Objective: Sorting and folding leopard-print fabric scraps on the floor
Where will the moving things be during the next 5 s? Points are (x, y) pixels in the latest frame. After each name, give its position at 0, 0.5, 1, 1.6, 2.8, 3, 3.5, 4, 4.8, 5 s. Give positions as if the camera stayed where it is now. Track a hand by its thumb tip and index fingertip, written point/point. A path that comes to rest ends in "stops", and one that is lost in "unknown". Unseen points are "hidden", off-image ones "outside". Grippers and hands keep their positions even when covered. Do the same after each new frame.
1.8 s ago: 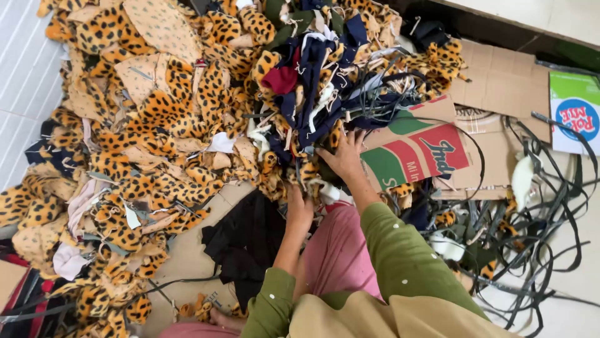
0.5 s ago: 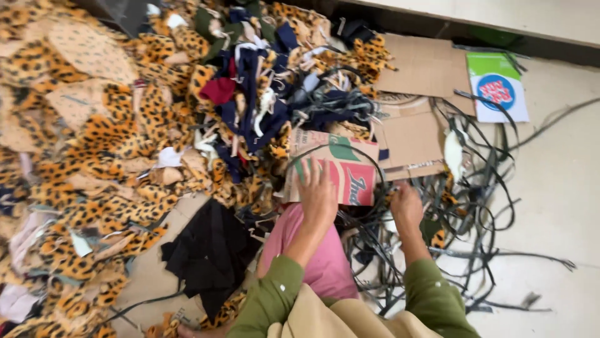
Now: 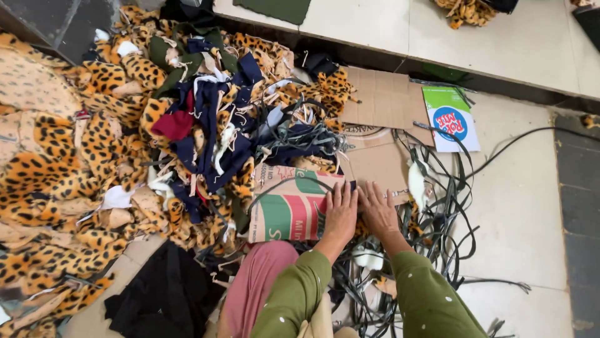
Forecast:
red and green printed cardboard: (295, 205) (283, 199) (283, 199) (283, 199) (283, 199) (283, 199) (283, 199) (283, 199) hidden hidden
brown cardboard with curved black lettering: (375, 164) (375, 164) (375, 164) (336, 191) (269, 226) (269, 226) (269, 226) (269, 226) (278, 292) (285, 266)
cardboard with brown Malkist label: hidden hidden hidden (352, 199) (329, 267) stops
small black fabric scrap: hidden hidden hidden hidden hidden (360, 152) (359, 146) (352, 185) (199, 312) (199, 312)
dark fabric piece: hidden hidden hidden hidden (356, 157) (356, 157) (359, 146) (353, 182) (206, 290) (206, 290)
left hand: (349, 210)/(356, 190) (328, 211)/(340, 189) (332, 209)/(337, 184) (275, 204)/(291, 203) (323, 221)/(320, 190) (342, 197)/(346, 172) (341, 191)/(345, 164) (314, 209)/(314, 188) (206, 291)/(202, 269) (188, 321)/(185, 300)
right hand: (365, 210)/(357, 187) (368, 198)/(357, 185) (350, 189)/(343, 178) (340, 244)/(332, 218) (350, 196)/(346, 179) (360, 183)/(355, 161) (357, 166)/(355, 155) (360, 202)/(359, 194) (257, 320)/(249, 291) (271, 313)/(260, 276)

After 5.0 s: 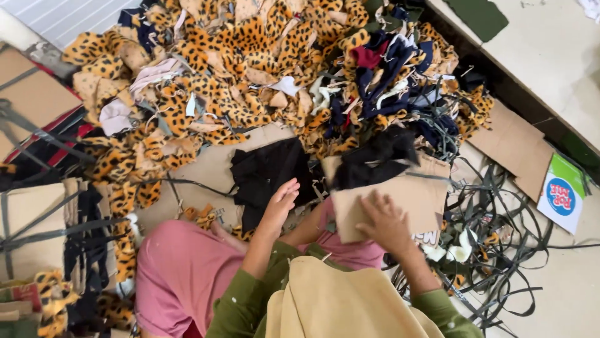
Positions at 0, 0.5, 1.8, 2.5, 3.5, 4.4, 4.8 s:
brown cardboard with curved black lettering: (386, 199) (397, 195) stops
small black fabric scrap: (370, 161) (381, 160) (305, 217) (303, 218) (276, 197) (275, 187) (275, 187)
left hand: (295, 193)/(295, 180) (266, 204)/(265, 189) (255, 219)/(257, 207) (287, 219)/(279, 204) (268, 209)/(257, 195) (276, 189)/(263, 176) (326, 183)/(317, 169)
right hand: (354, 226)/(359, 198) (388, 168)/(392, 162) (308, 210)/(300, 198) (305, 218)/(295, 208) (283, 210)/(272, 195) (271, 180)/(271, 158) (383, 191)/(393, 173)

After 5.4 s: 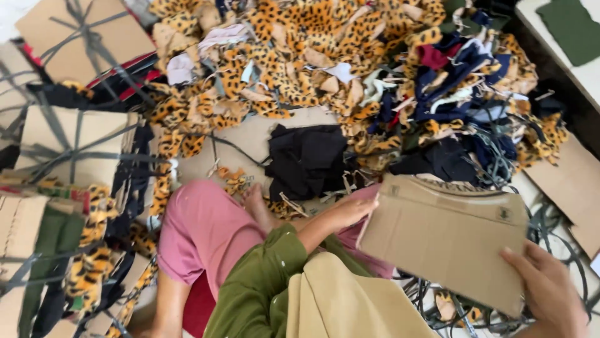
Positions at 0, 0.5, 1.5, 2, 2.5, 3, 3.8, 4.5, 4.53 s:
brown cardboard with curved black lettering: (445, 242) (323, 163) (305, 160) stops
left hand: (377, 201)/(386, 203) (285, 170)/(268, 157) (286, 194)/(289, 158) (285, 194)/(286, 160) (301, 197)/(288, 170) (296, 187)/(282, 165) (304, 180)/(296, 153) (287, 166)/(278, 156) (283, 166)/(275, 157)
right hand: (507, 247)/(502, 239) (363, 154)/(366, 149) (321, 185)/(295, 154) (316, 178)/(294, 155) (380, 170)/(391, 152) (403, 177)/(417, 163) (309, 104)/(312, 75) (302, 178)/(299, 156) (301, 178)/(299, 157)

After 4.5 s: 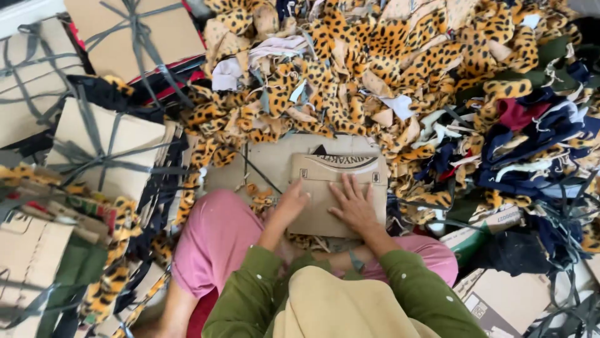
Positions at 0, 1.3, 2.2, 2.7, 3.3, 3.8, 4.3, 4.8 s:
bunch of leopard-print scraps: (408, 40) (408, 40) (395, 43) (464, 106) (504, 226) (504, 231) stops
left hand: (311, 193)/(304, 178) (346, 173)/(350, 137) (343, 73)/(362, 39) (438, 126)/(458, 101) (388, 232)/(403, 208) (330, 233)/(330, 204) (315, 243)/(326, 209) (321, 213)/(321, 196)
right hand: (328, 208)/(329, 184) (353, 192)/(359, 158) (393, 41)/(395, 19) (475, 114)/(487, 91) (442, 224)/(491, 199) (416, 205)/(427, 177) (428, 193)/(432, 171) (430, 162)/(433, 162)

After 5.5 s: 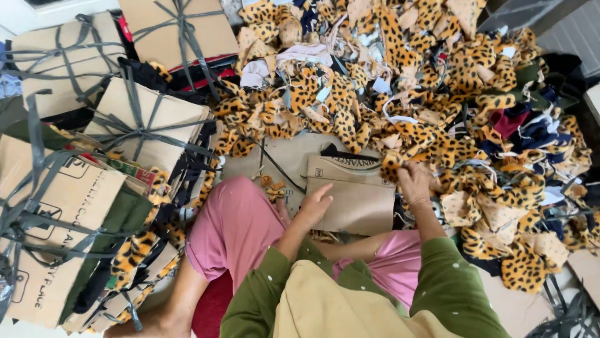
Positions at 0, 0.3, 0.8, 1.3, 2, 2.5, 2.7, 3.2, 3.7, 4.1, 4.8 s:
narrow leopard-print strip: (392, 167) (361, 211) (350, 231) (353, 203) (343, 181) (350, 175) (350, 174) (348, 175) (352, 167) stops
left hand: (333, 196)/(333, 183) (348, 196)/(351, 193) (335, 214)/(338, 203) (326, 201)/(325, 191) (315, 190)/(312, 188) (322, 172)/(320, 169) (321, 172)/(319, 172) (316, 170)/(314, 171) (321, 171)/(321, 166) (328, 189)/(325, 175) (398, 219)/(400, 199)
right hand: (400, 170)/(401, 168) (358, 196)/(356, 191) (343, 219)/(336, 211) (379, 202)/(379, 200) (364, 168)/(367, 164) (377, 172)/(380, 172) (378, 171)/(382, 170) (380, 171)/(383, 169) (337, 188)/(345, 172) (334, 191)/(341, 173) (424, 196)/(451, 200)

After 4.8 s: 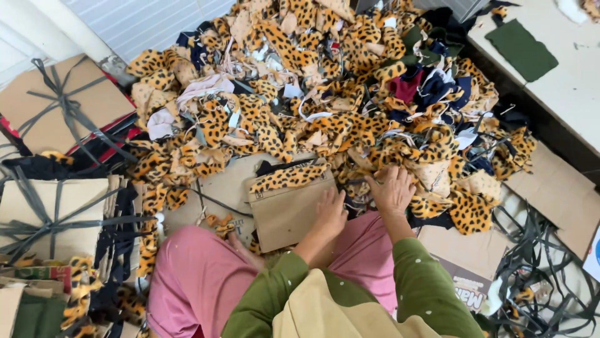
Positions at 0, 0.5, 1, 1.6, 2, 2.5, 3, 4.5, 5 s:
wide leopard-print scrap: (398, 169) (412, 187) (354, 214) (262, 221) (262, 223) (247, 228) (260, 228) (305, 203) (303, 195)
small leopard-print offcut: hidden hidden (341, 257) (322, 214) (327, 221) (330, 224) (416, 212) (424, 257) (424, 257)
left hand: (347, 212)/(343, 193) (353, 206)/(345, 188) (335, 228)/(340, 213) (253, 215)/(252, 208) (248, 219)/(249, 216) (238, 225)/(236, 222) (252, 226)/(254, 216) (284, 213)/(283, 207) (279, 201)/(277, 192)
right hand: (365, 181)/(389, 176) (428, 188)/(428, 183) (366, 188)/(347, 184) (314, 222)/(305, 207) (310, 235)/(310, 215) (312, 241)/(319, 235) (391, 203)/(397, 191) (330, 194)/(338, 182) (332, 197)/(335, 188)

